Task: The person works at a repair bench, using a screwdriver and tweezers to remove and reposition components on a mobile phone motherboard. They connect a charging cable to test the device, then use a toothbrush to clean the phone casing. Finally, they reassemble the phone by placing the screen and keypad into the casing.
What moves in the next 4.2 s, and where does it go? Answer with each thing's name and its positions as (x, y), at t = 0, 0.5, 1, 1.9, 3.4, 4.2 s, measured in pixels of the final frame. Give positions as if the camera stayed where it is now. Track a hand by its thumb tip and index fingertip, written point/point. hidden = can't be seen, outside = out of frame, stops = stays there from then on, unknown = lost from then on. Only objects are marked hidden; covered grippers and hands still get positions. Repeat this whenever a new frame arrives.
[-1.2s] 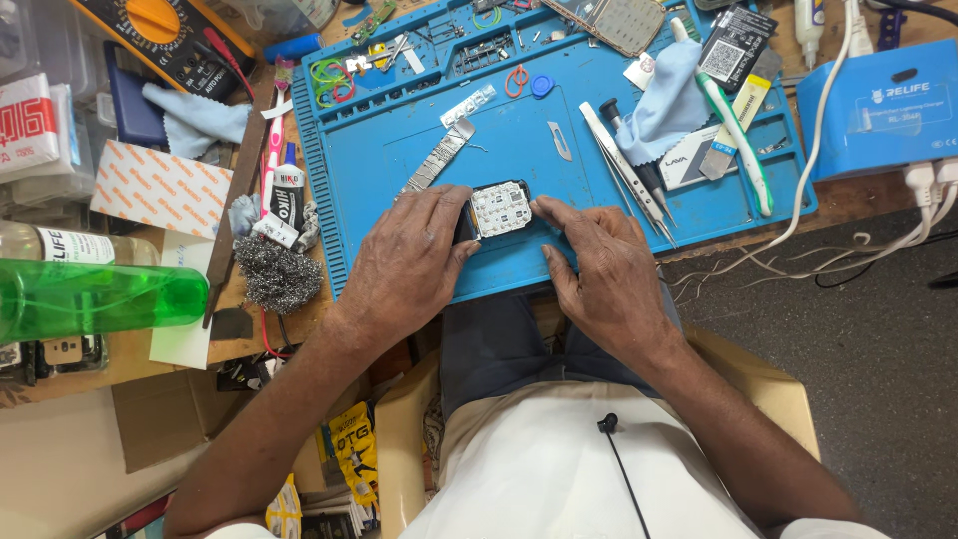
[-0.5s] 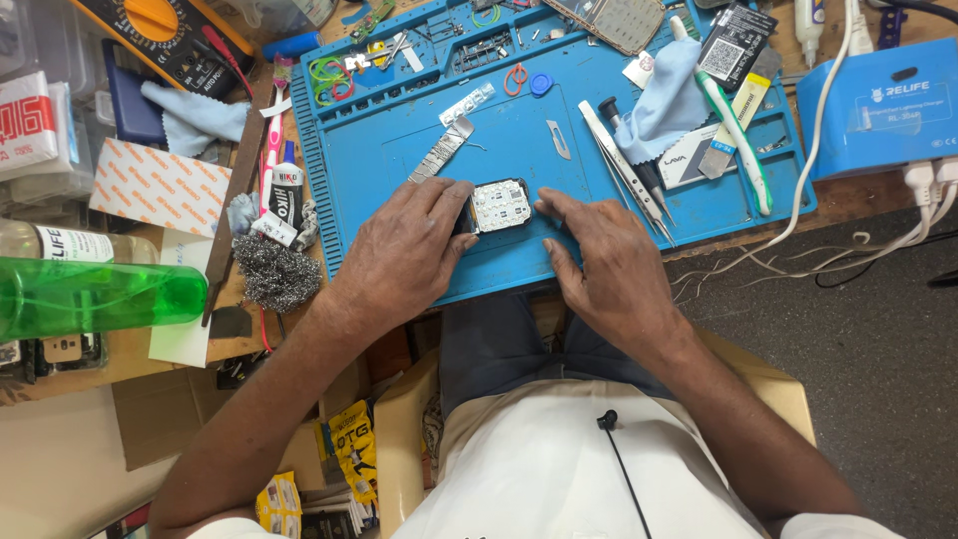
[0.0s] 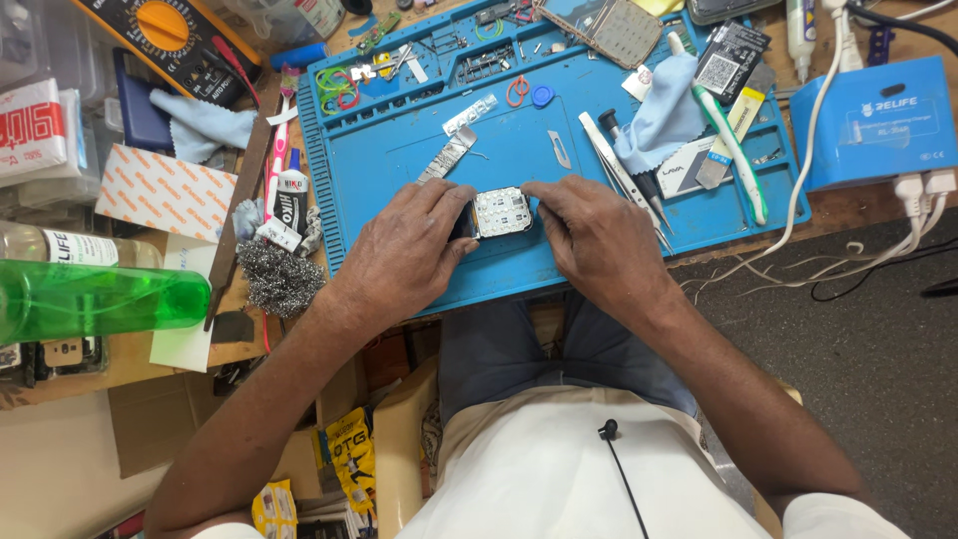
right hand: (544, 213)/(530, 186) (538, 210)/(529, 195) (537, 181)/(544, 178) (537, 185)/(546, 184) (537, 184)/(550, 188) (528, 192)/(520, 167)

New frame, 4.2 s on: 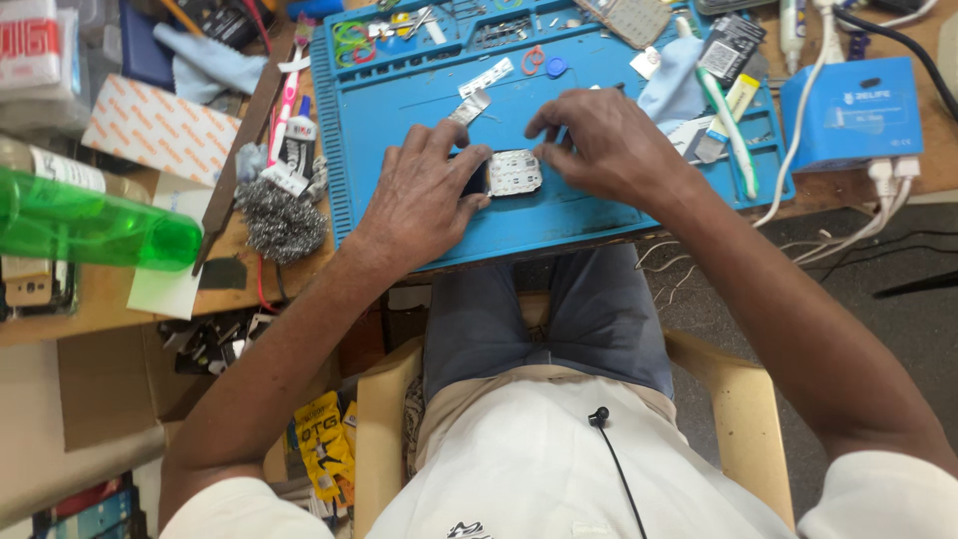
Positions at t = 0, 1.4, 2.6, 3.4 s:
keypad mobile phone with front cover removed: (500, 174) (522, 186) (547, 151) (547, 147)
left hand: (485, 204)/(485, 149) (493, 207)/(478, 132) (529, 189)/(528, 130) (526, 189)/(526, 133)
right hand: (533, 160)/(527, 135) (557, 229)/(550, 186) (557, 191)/(555, 152) (557, 194)/(556, 153)

